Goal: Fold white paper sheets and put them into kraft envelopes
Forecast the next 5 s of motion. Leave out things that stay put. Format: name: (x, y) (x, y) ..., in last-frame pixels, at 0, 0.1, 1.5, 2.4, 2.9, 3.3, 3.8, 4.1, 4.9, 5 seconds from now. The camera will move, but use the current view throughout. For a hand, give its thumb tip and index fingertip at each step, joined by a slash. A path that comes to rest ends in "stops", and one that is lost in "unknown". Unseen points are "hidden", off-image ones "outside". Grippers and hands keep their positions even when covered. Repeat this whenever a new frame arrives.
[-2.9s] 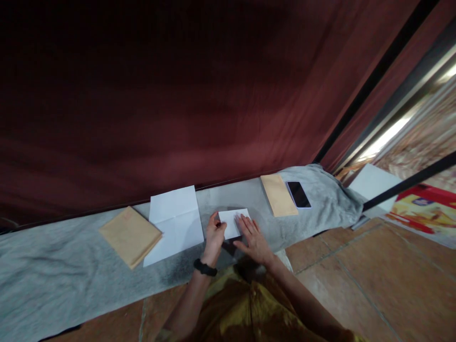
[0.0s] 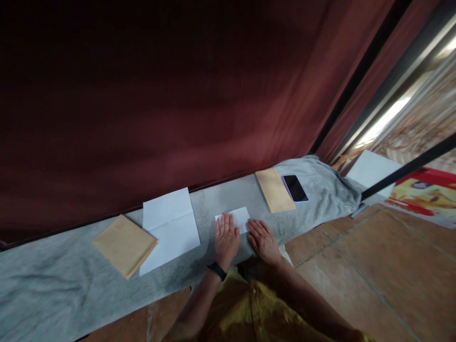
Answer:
left hand: (237, 230)/(234, 216) (249, 231)/(249, 218) (230, 240)/(224, 225) (245, 226)/(238, 213) (228, 234)/(221, 220) (229, 234)/(223, 220) (232, 234)/(226, 220) (232, 234)/(226, 220) (244, 228)/(237, 214) (237, 228)/(230, 215)
right hand: (250, 237)/(245, 226) (251, 238)/(245, 228) (251, 232)/(245, 225) (246, 230)/(243, 218) (245, 228)/(242, 216) (234, 229)/(232, 216) (248, 230)/(247, 216) (253, 236)/(248, 224) (255, 239)/(249, 228) (255, 239)/(249, 228)

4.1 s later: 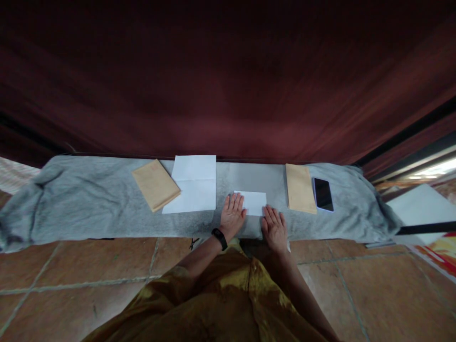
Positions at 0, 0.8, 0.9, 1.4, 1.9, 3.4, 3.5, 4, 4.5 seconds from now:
left hand: (245, 211)/(243, 197) (258, 210)/(255, 196) (252, 208)/(248, 194) (240, 214)/(244, 206) (247, 210)/(249, 212) (244, 211)/(241, 196) (247, 210)/(245, 196) (264, 210)/(264, 197) (242, 201)/(244, 194)

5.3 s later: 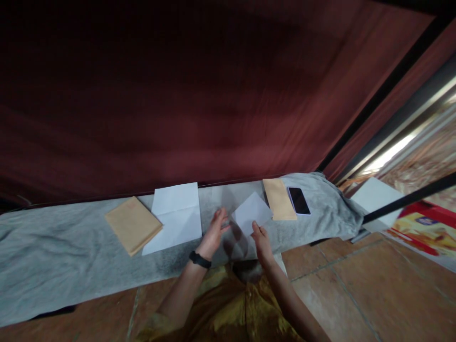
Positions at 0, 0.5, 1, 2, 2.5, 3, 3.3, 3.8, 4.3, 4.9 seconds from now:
folded white paper sheet: (252, 213) (239, 225) stops
left hand: (225, 210)/(228, 212) (225, 227)/(225, 212) (238, 233)/(239, 218) (240, 239)/(234, 222) (236, 237)/(233, 222) (235, 230)/(230, 217) (243, 230)/(237, 216) (232, 235)/(224, 221) (227, 237)/(222, 222) (230, 237)/(230, 224)
right hand: (253, 224)/(246, 225) (259, 227)/(260, 221) (238, 229)/(237, 218) (245, 226)/(247, 214) (236, 227)/(236, 215) (243, 228)/(246, 215) (246, 228)/(247, 216) (244, 228)/(247, 215) (247, 230)/(250, 216) (237, 241)/(237, 227)

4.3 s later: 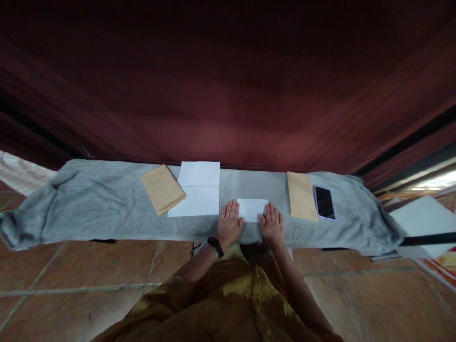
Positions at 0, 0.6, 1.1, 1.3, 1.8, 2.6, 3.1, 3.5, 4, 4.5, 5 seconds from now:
kraft envelope: (163, 188) (163, 188) (163, 188) (163, 188) (163, 188) (159, 186) (218, 207) (228, 215) (236, 220) (241, 224) (251, 229)
left hand: (242, 219)/(238, 205) (244, 220)/(246, 208) (253, 221)/(254, 208) (258, 218)/(254, 204) (232, 212)/(234, 203) (164, 202)/(167, 200) (234, 231)/(239, 229) (237, 238)/(246, 207) (246, 236)/(255, 209) (251, 243)/(261, 216) (234, 242)/(244, 213)
right hand: (262, 218)/(267, 205) (250, 226)/(252, 212) (257, 226)/(259, 213) (258, 227)/(257, 213) (255, 227)/(258, 213) (256, 228)/(258, 214) (238, 217)/(231, 215) (253, 223)/(248, 220) (267, 224)/(266, 218) (261, 227)/(256, 222) (272, 226)/(265, 226)

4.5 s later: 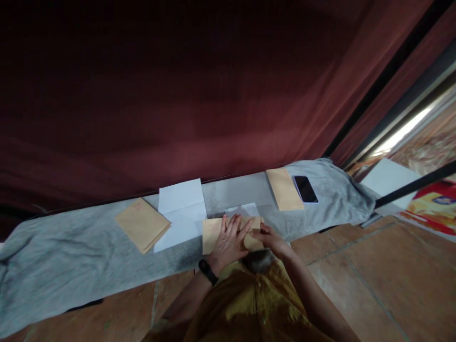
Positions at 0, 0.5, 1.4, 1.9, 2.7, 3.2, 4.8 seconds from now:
kraft envelope: (232, 236) (244, 237) (204, 235) (198, 240) (201, 241) (211, 236) (224, 216)
left hand: (248, 252)/(251, 222) (231, 256)/(234, 223) (207, 248)/(202, 223) (204, 254)/(197, 228) (206, 255)/(198, 226) (214, 251)/(210, 221) (233, 233)/(230, 231)
right hand: (251, 233)/(246, 230) (262, 228)/(256, 230) (252, 221)/(259, 217) (255, 216)/(255, 215) (258, 220)/(260, 223) (243, 227)/(244, 234) unknown

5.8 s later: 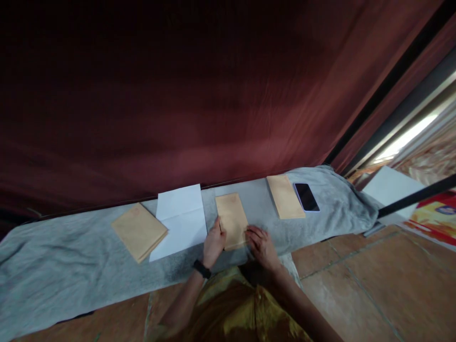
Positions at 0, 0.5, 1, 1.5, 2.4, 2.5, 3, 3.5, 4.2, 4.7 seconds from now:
left hand: (224, 232)/(223, 219) (243, 209)/(241, 198) (246, 229)/(246, 216) (250, 259)/(249, 242) (252, 264)/(251, 244) (251, 263)/(250, 245) (250, 262)/(251, 244) (249, 262)/(251, 244) (239, 245)/(244, 242) (234, 246)/(240, 239)
right hand: (250, 240)/(244, 233) (249, 240)/(243, 234) (249, 240)/(245, 235) (241, 229)/(235, 221) (241, 230)/(234, 219) (243, 234)/(234, 224) (234, 211)/(231, 201) (227, 223)/(219, 217) (249, 242)/(243, 235) (247, 257)/(242, 241)

